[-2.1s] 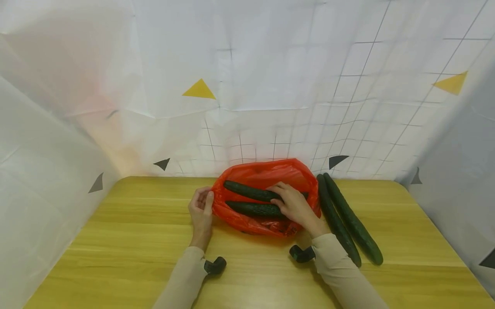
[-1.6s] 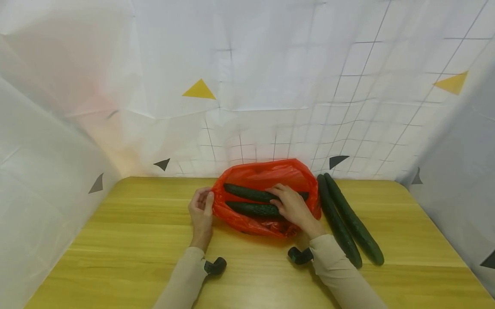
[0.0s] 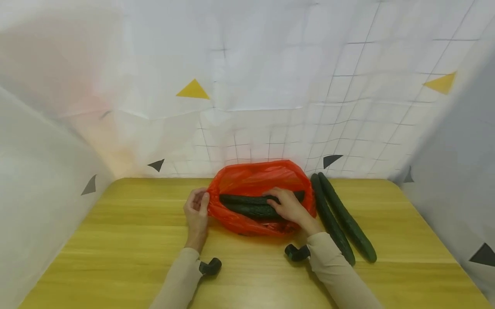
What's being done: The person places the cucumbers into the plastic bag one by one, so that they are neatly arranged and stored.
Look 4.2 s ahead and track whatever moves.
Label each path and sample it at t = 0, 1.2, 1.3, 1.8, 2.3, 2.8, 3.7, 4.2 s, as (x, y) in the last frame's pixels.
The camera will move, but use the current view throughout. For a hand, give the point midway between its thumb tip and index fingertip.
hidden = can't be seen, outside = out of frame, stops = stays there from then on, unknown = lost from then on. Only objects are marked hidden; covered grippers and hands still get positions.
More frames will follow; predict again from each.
long tapered dark green cucumber: (346, 218) (346, 218) (346, 218) (346, 218) (346, 218) (345, 217) (346, 215) (357, 194)
right hand: (270, 198) (294, 179) (302, 177) (330, 176) (341, 187) (343, 201) (344, 201) (360, 181)

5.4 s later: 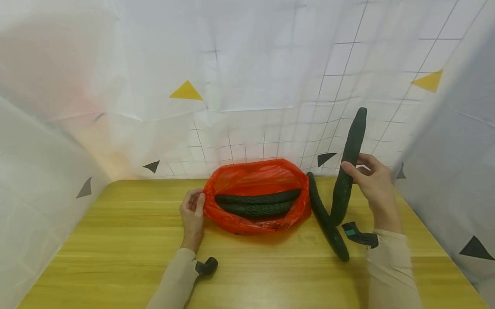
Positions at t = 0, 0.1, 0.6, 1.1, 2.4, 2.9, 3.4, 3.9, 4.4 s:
long tapered dark green cucumber: (349, 165) (347, 165) (336, 164) (336, 158) (318, 157) (303, 163) (297, 166) (294, 167) (283, 172)
right hand: (352, 161) (349, 161) (340, 160) (340, 157) (320, 158) (306, 163) (301, 166) (297, 167) (289, 173)

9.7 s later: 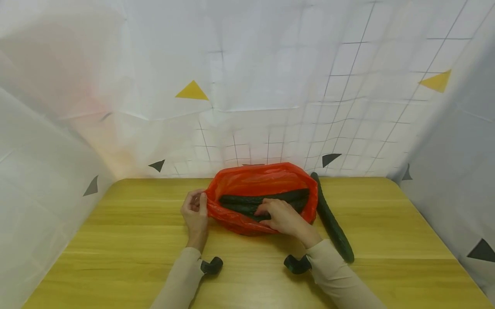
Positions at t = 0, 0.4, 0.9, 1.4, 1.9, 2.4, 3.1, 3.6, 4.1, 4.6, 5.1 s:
right hand: (262, 221) (262, 221) (263, 222) (262, 221) (271, 209) (285, 197) (296, 191) (306, 186) (318, 180) (327, 184) (326, 194)

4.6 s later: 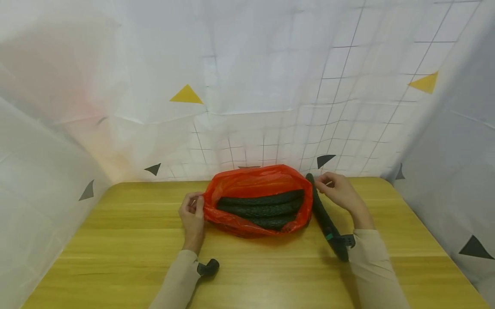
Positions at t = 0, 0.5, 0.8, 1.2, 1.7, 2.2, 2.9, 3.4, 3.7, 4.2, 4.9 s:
curved dark green cucumber: (323, 219) (323, 219) (322, 218) (322, 217) (322, 218) (321, 218) (324, 216) (325, 210) (324, 203) (324, 194) (329, 181)
right hand: (321, 185) (321, 194) (320, 200) (321, 204) (321, 204) (321, 204) (322, 201) (324, 193) (325, 189) (326, 181) (335, 167)

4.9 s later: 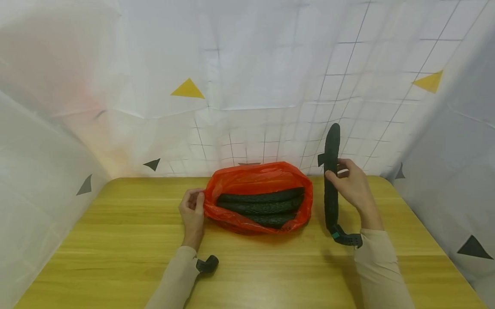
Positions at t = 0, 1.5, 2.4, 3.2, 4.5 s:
curved dark green cucumber: (331, 179) (352, 154) (316, 160) (301, 164) (281, 174)
right hand: (336, 166) (357, 150) (320, 158) (305, 164) (287, 177)

